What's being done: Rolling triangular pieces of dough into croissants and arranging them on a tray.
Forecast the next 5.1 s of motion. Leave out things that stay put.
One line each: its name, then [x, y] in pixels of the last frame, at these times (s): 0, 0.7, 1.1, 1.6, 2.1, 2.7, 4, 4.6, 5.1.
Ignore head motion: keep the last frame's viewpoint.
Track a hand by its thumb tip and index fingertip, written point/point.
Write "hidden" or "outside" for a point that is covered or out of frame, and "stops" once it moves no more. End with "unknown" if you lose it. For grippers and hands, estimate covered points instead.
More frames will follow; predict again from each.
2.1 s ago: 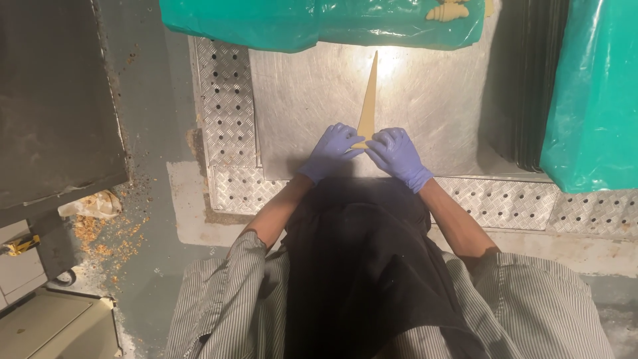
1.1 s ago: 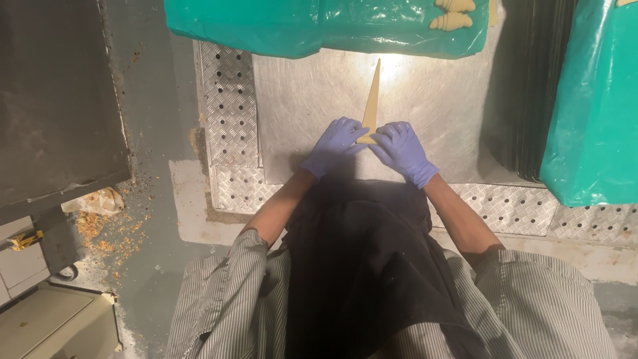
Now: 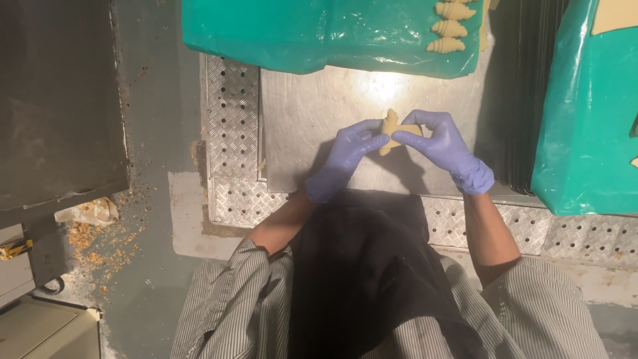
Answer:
dough triangle / croissant: [392, 133] [404, 136] [407, 137] [408, 140] [407, 142] [408, 138] [403, 135] [397, 129] [396, 128]
left hand: [385, 139]/[392, 124] [399, 149]/[407, 129] [402, 147]/[408, 123] [403, 151]/[408, 131] [404, 149]/[412, 131] [404, 150]/[411, 130] [400, 143]/[409, 127] [395, 138]/[402, 120] [394, 136]/[399, 118]
right hand: [397, 137]/[401, 137] [411, 146]/[417, 144] [411, 146]/[418, 144] [412, 147]/[419, 146] [417, 145]/[424, 142] [412, 143]/[421, 142] [410, 138]/[414, 138] [407, 136]/[412, 136] [405, 135]/[410, 137]

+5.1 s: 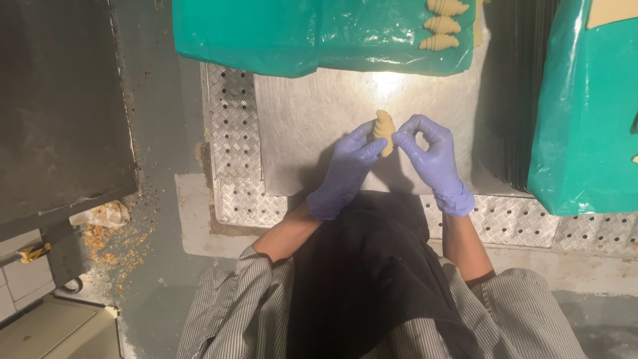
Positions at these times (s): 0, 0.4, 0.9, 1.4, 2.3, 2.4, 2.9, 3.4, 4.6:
dough triangle / croissant: [384, 132] [402, 117] [418, 70] outside outside outside outside outside hidden
dough triangle / croissant: [612, 11] [612, 11] [612, 11] [612, 11] [612, 11] [612, 11] outside outside [364, 163]
left hand: [382, 141]/[388, 120] [397, 122]/[408, 109] [415, 81]/[417, 72] outside [402, 12]/[397, 4] [397, 50]/[391, 47] [376, 132]/[374, 137] [428, 140]/[429, 108] [370, 201]/[370, 193]
right hand: [394, 137]/[400, 139] [412, 118]/[413, 111] [426, 74]/[423, 64] [411, 99]/[403, 97] [564, 122]/[585, 93] [611, 66]/outside outside [555, 71]/[551, 58] [360, 147]/[354, 150]

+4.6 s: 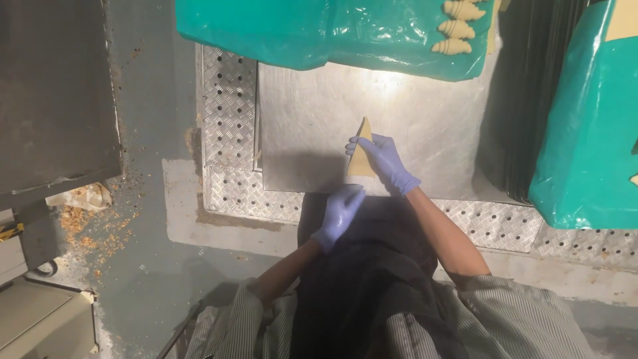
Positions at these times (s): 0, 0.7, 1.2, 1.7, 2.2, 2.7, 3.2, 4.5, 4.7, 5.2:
dough triangle / croissant: [361, 156] [365, 143] [367, 130] [368, 125] [365, 142] [366, 144] [366, 141] [368, 133] stops
left hand: [363, 194]/[363, 186] [378, 201]/[372, 168] [378, 199]/[374, 165] [378, 196]/[374, 163] [369, 202]/[368, 172] [347, 176]/[346, 170] [355, 171]/[353, 169] [356, 170]/[356, 169] [360, 173]/[357, 168] [359, 169]/[358, 161]
right hand: [359, 139]/[351, 142] [364, 110]/[355, 113] [368, 66]/[360, 71] [372, 39]/[365, 47] [367, 80]/[373, 66] [376, 181]/[377, 170] [373, 173]/[375, 169] [366, 173]/[375, 168] stops

